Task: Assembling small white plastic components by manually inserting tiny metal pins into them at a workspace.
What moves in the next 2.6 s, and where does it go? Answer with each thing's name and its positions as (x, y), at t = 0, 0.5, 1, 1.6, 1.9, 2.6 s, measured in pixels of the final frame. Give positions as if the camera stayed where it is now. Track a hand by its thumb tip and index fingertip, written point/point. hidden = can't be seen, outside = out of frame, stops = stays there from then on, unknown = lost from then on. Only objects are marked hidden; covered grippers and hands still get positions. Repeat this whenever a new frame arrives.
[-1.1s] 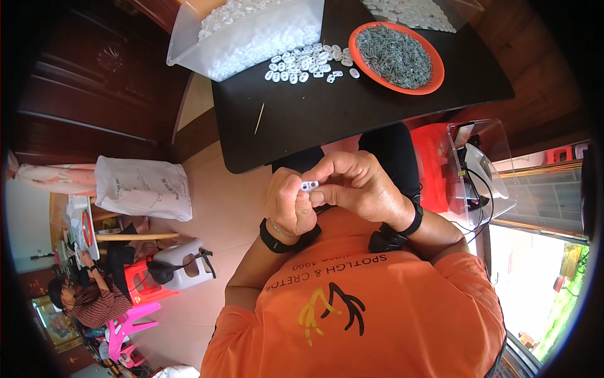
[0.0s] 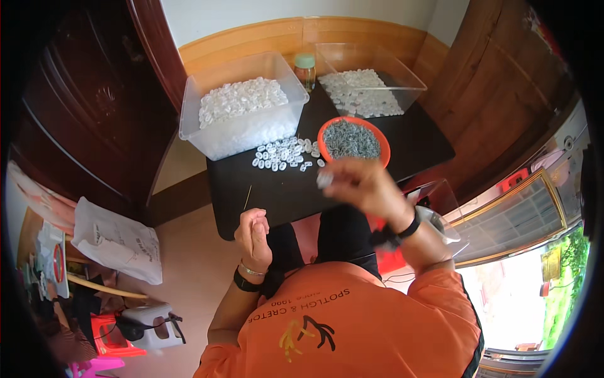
small white plastic piece: (309, 163) (309, 163) (301, 176) (290, 192) (285, 201) (287, 203)
left hand: (255, 221)/(264, 212) (266, 205)/(270, 208) (274, 205)/(274, 208) (275, 202)/(286, 212) (279, 197)/(286, 203) (282, 200)/(286, 206)
right hand: (329, 193)/(323, 175) (339, 122)/(336, 117) (311, 155)/(311, 155) (287, 211)/(284, 204) (292, 206)/(291, 195) (344, 156)/(340, 151)

